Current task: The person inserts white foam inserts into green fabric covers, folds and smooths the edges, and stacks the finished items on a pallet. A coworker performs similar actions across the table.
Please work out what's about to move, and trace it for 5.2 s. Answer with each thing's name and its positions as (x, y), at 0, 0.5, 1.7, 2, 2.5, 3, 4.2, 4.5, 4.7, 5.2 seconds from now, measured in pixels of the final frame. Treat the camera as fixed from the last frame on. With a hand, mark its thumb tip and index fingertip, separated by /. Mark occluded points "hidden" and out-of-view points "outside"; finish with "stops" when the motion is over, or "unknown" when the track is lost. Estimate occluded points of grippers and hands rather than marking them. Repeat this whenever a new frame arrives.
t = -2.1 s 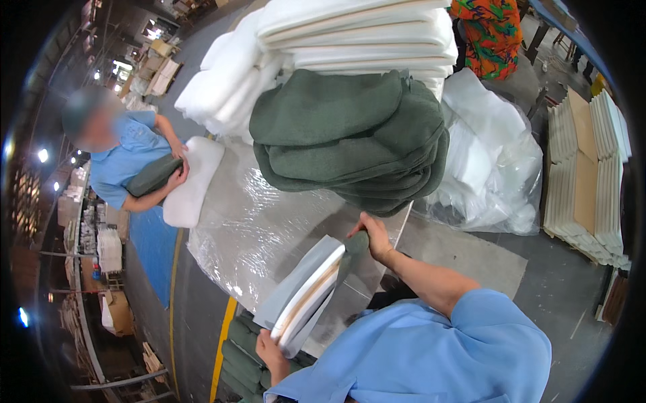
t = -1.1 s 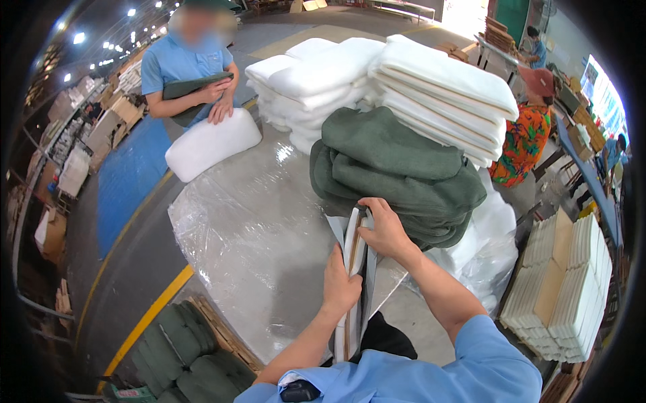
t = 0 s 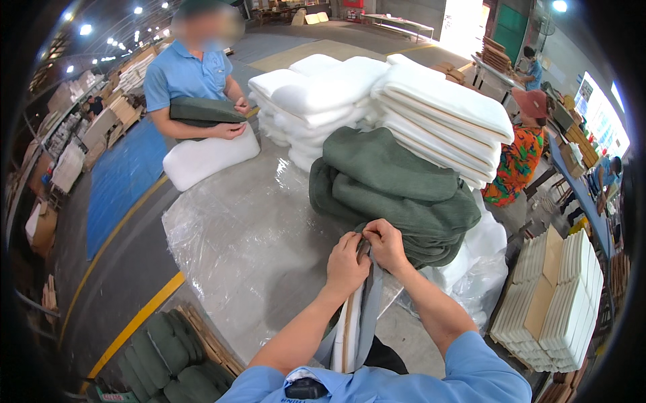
foam-padded panel in green fabric cover: (352, 302) (333, 299) (325, 296) (319, 302) (311, 301) (290, 309) (300, 304) (313, 294) (323, 296) (329, 299)
left hand: (365, 255)/(358, 233) (342, 251)/(337, 231) (320, 238)/(320, 240) (316, 236)/(317, 239) (314, 212)/(319, 234) (251, 221)/(265, 249) (218, 353)/(231, 358) (294, 365)/(268, 351) (328, 372)/(304, 348) (334, 311)/(321, 291)
right hand: (366, 232)/(366, 230) (372, 230)/(362, 224) (328, 211)/(321, 236) (322, 222)/(316, 238) (319, 218)/(308, 229) (301, 269)/(280, 283) (344, 231)/(332, 241) (334, 215)/(333, 217) (328, 210)/(319, 216) (319, 218)/(316, 221)

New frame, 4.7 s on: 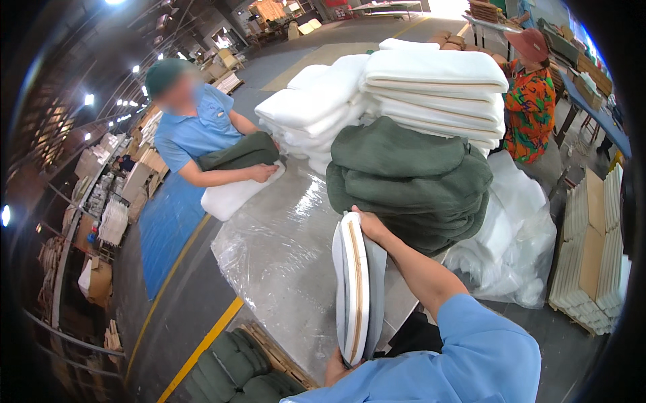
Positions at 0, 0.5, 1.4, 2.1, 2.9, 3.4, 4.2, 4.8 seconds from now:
foam-padded panel in green fabric cover: (357, 288) (361, 290) (369, 292) (355, 276) (356, 283) (361, 284) (353, 291) (340, 281)
left hand: (368, 361)/(346, 340) (364, 300)/(353, 283) (331, 229)/(337, 233) (335, 232)/(330, 237) (365, 195)/(377, 221) (344, 218)/(361, 226) (340, 253)/(356, 267) (321, 225)/(338, 242)
right hand: (349, 207)/(345, 215) (340, 217)/(339, 220) (344, 224)/(341, 224) (340, 232)/(328, 223) (337, 244)/(336, 241) (339, 248)/(338, 246) (333, 255)/(335, 253) (321, 270)/(321, 267)

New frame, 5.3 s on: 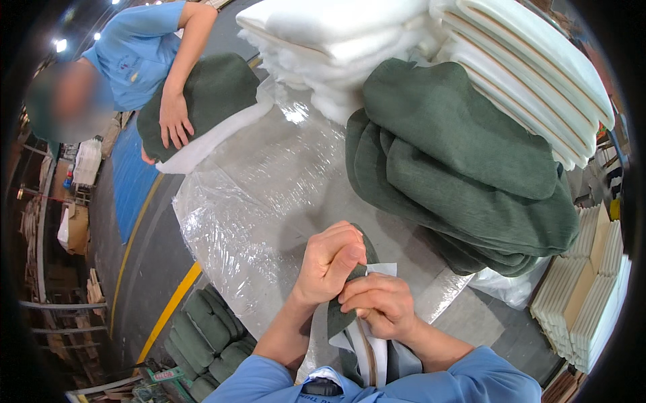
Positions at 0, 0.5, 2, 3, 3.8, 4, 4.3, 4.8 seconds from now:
foam-padded panel in green fabric cover: (363, 324) (364, 315) (383, 305) (333, 318) (350, 329) (353, 330) (362, 334) (360, 326)
left hand: (356, 244)/(358, 259) (354, 227)/(371, 235) (340, 213)/(365, 196) (255, 242)/(274, 240) (223, 319)/(240, 322) (234, 336)/(252, 328) (314, 386)/(279, 359) (358, 384)/(341, 362)
right hand: (348, 310)/(346, 307) (351, 293)/(348, 291) (362, 156)/(327, 159) (423, 296)/(404, 276) (457, 309)/(432, 299) (451, 294)/(430, 296) (452, 239)/(427, 255) (364, 222)/(372, 196)

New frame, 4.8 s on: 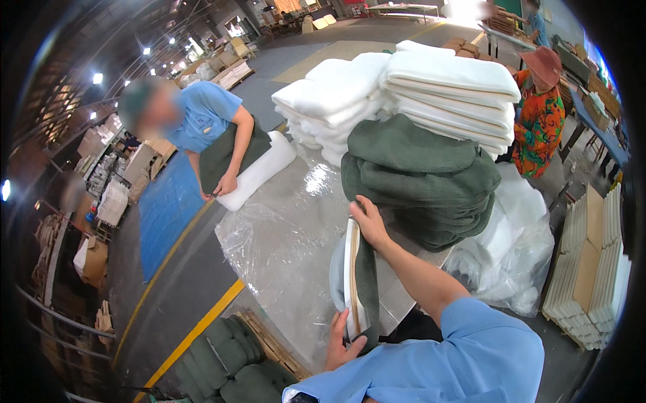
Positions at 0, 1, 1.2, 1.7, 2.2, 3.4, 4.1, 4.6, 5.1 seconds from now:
foam-padded panel in green fabric cover: (355, 279) (373, 281) (386, 281) (371, 279) (348, 281) (351, 288) (352, 290) (355, 292) (376, 322)
left hand: (361, 339)/(344, 310) (366, 203)/(373, 207) (370, 204)/(377, 210) (349, 212)/(358, 217) (303, 281)/(316, 279) (363, 307)/(351, 286) (334, 276)/(325, 257) (307, 320)/(294, 315) (307, 327)/(314, 327)
right hand: (350, 207)/(356, 199) (364, 221)/(373, 224) (368, 227)/(377, 229) (361, 219)/(366, 230) (342, 205)/(344, 210) (374, 294)/(377, 262) (354, 255)/(354, 237) (387, 245)/(392, 232) (431, 273)/(435, 279)

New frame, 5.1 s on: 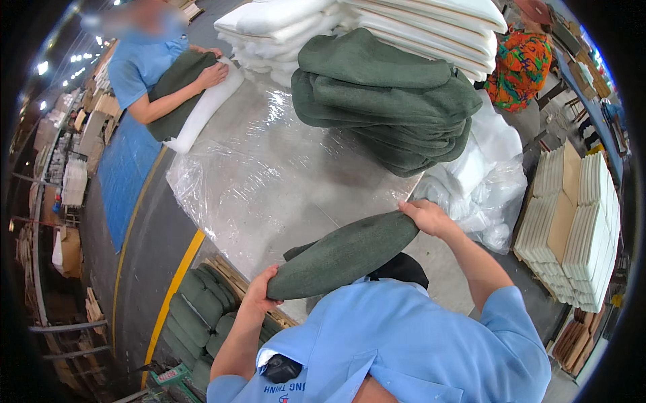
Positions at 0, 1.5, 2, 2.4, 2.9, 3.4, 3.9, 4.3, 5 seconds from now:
foam-padded panel in green fabric cover: (343, 256) (359, 246) (351, 246) (351, 241) (352, 252) (352, 250) (358, 252) (358, 256) (346, 245)
left hand: (270, 267)/(279, 266) (333, 231)/(325, 228) (317, 239)/(307, 237) (324, 269)/(323, 256) (340, 261)/(332, 242) (317, 278)/(315, 255) (302, 277)/(282, 260) (300, 270)/(276, 256) (329, 261)/(328, 248)
right hand: (401, 201)/(405, 208) (372, 218)/(374, 199) (364, 212)/(363, 206) (368, 231)/(365, 222) (361, 255)/(358, 237) (358, 263)/(353, 245) (379, 248)/(399, 214) (380, 232)/(405, 205) (347, 254)/(352, 235)

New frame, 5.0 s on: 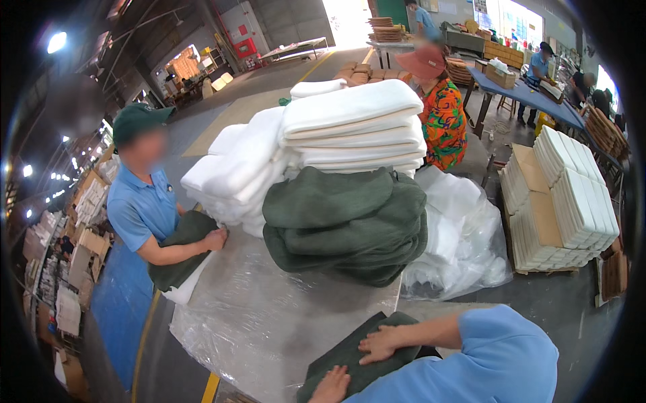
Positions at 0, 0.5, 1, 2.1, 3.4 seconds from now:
foam-padded panel in green fabric cover: (358, 358) (352, 363) (347, 357) (343, 345) (349, 364)
left hand: (348, 376)/(343, 366) (283, 398)/(290, 385) (272, 391)/(287, 379) outside/(284, 392) (355, 380)/(338, 359)
right hand: (361, 365)/(360, 348) (393, 309)/(385, 319) (398, 288)/(381, 308) (397, 270)/(379, 281) (376, 360)/(361, 346)

